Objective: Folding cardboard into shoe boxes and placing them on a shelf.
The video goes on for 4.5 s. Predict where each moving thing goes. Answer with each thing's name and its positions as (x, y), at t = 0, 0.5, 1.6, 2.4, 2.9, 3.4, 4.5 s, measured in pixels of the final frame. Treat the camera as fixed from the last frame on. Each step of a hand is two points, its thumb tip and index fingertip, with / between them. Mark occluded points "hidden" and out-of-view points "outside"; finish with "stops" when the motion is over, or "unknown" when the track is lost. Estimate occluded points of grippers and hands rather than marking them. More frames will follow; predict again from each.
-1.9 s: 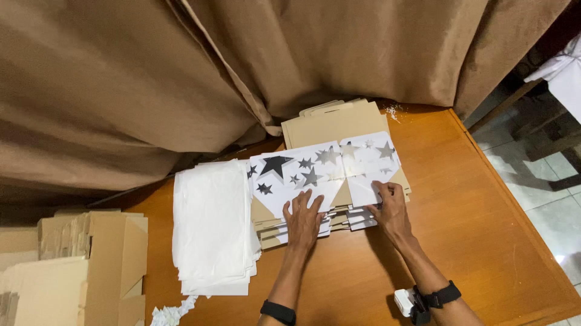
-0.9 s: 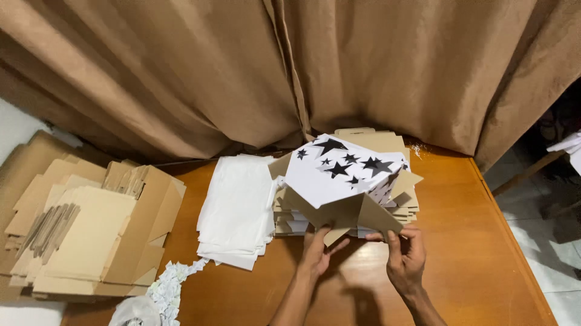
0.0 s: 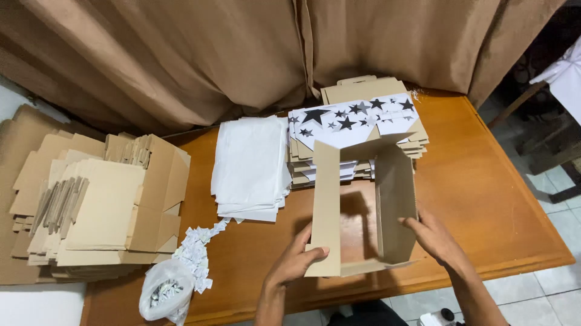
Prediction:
star-patterned cardboard shoe box: (361, 204) (362, 218) (325, 229) (322, 234) (328, 231) (329, 232) (335, 238)
left hand: (327, 250)/(325, 219) (328, 263)/(324, 230) (334, 266)/(305, 232) (336, 261)/(307, 231) (333, 256)/(318, 231) (336, 253)/(314, 229) (333, 248)/(315, 225)
right hand: (403, 219)/(402, 210) (407, 232)/(407, 218) (323, 247)/(340, 214) (340, 293)/(338, 235) (342, 270)/(343, 227) (347, 279)/(351, 271) (348, 259)/(359, 253)

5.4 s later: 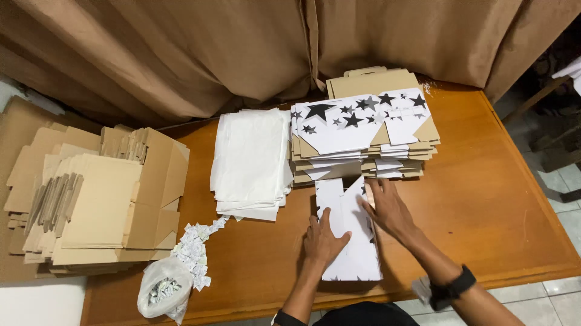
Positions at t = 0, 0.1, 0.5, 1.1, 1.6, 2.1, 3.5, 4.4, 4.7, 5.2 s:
star-patterned cardboard shoe box: (348, 228) (346, 231) (345, 240) (348, 239) (346, 237) (342, 233) (360, 195) stops
left hand: (349, 235)/(327, 208) (349, 231)/(326, 211) (339, 222)/(318, 212) (340, 219)/(318, 208) (343, 217)/(314, 207) (345, 213)/(315, 182) (333, 249)/(304, 213) (332, 236)/(317, 216) (333, 235)/(320, 219) (328, 234)/(304, 222)
right hand: (359, 199)/(367, 180) (356, 188)/(359, 166) (349, 193)/(332, 187) (351, 212)/(337, 207) (364, 209)/(372, 193) (374, 224)/(384, 219) (417, 243)/(425, 231) (411, 232)/(423, 207) (405, 227)/(415, 206) (401, 225)/(410, 198)

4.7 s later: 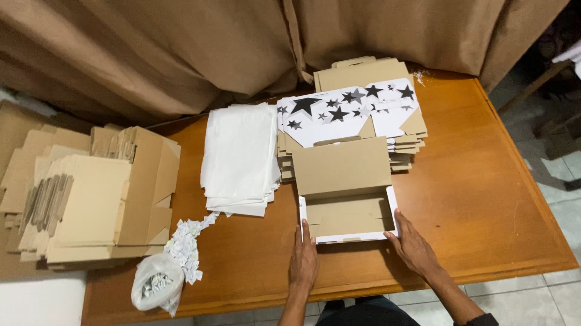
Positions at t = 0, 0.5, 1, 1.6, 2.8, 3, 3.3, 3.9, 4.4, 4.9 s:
star-patterned cardboard shoe box: (345, 197) (338, 203) (307, 172) stops
white tissue paper sheet: (241, 155) (241, 155) (241, 155) (241, 155) (232, 140) (211, 144) (219, 187) (328, 224) (356, 207) (346, 219)
left hand: (314, 238)/(303, 221) (307, 238)/(285, 224) (265, 243)/(249, 235) (239, 204)/(235, 199) (237, 178)/(236, 174) (217, 172)/(217, 168) (218, 193)/(224, 189) (283, 192)/(298, 175) (301, 181)/(309, 177) (284, 203)/(283, 205)
right hand: (387, 232)/(399, 211) (381, 231)/(393, 204) (300, 237)/(300, 211) (249, 202)/(255, 183) (248, 173)/(246, 169) (238, 170)/(242, 146) (266, 191)/(279, 159) (361, 224)/(336, 228) (389, 207)/(377, 202) (394, 203)/(396, 205)

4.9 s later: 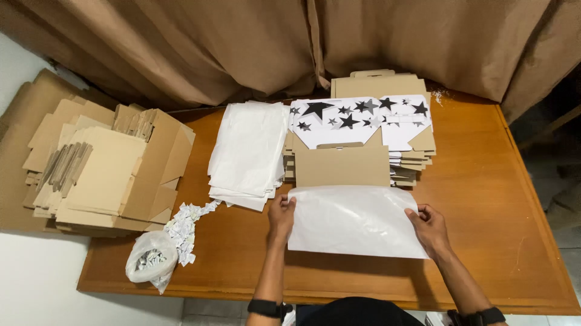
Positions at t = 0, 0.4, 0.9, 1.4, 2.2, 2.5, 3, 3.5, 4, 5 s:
white tissue paper sheet: (356, 221) (350, 223) (349, 224) (349, 222) (346, 231) stops
left hand: (294, 198)/(293, 200) (289, 211)/(285, 212) (297, 221)/(290, 223) (324, 233)/(323, 218) (332, 244)/(328, 212) (329, 247)/(326, 214) (331, 247)/(327, 216) (323, 237)/(324, 223) (315, 248)/(325, 213) (318, 249)/(325, 214)
right hand: (407, 211)/(409, 213) (400, 212)/(404, 211) (395, 216)/(406, 209) (378, 233)/(365, 216) (355, 243)/(352, 210) (356, 244)/(353, 213) (361, 240)/(354, 214) (357, 238)/(359, 218) (369, 236)/(363, 212) (367, 234)/(362, 214)

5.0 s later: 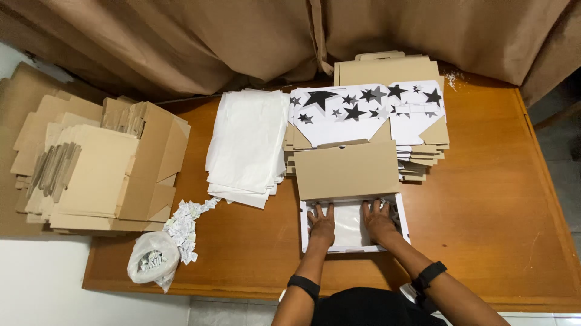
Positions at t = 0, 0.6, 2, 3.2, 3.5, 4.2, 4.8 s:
star-patterned cardboard shoe box: (350, 197) (350, 197) (350, 197) (350, 197) (350, 197) (307, 232) (319, 235)
small white silica gel packet: hidden hidden (223, 201) (261, 204) (301, 214) (326, 233) (326, 233)
left hand: (323, 240)/(330, 204) (337, 225)/(328, 202) (220, 227)/(222, 224) (260, 207)/(259, 207) (300, 214)/(298, 216) (284, 211)/(277, 200) (286, 213)/(275, 193)
right hand: (373, 225)/(368, 204) (364, 230)/(363, 203) (225, 217)/(222, 204) (253, 208)/(255, 200) (295, 217)/(297, 210) (371, 210)/(376, 199) (379, 211)/(383, 187)

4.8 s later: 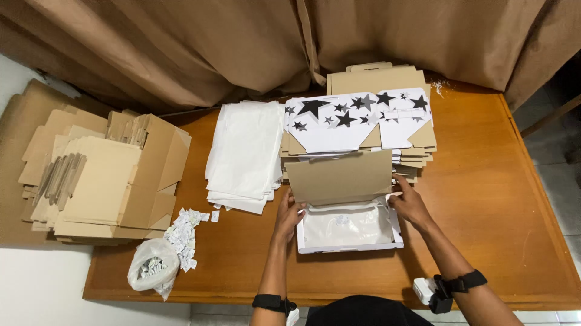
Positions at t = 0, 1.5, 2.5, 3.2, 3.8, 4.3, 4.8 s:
star-patterned cardboard shoe box: (344, 204) (357, 213) stops
left hand: (303, 204)/(291, 187) (346, 243)/(346, 232) (344, 245)/(348, 235) (344, 244)/(349, 234) (349, 246)/(348, 236) (349, 245)/(347, 239) (353, 247)/(349, 236)
right hand: (390, 198)/(392, 176) (372, 245)/(367, 230) (366, 251)/(362, 236) (369, 247)/(359, 235) stops

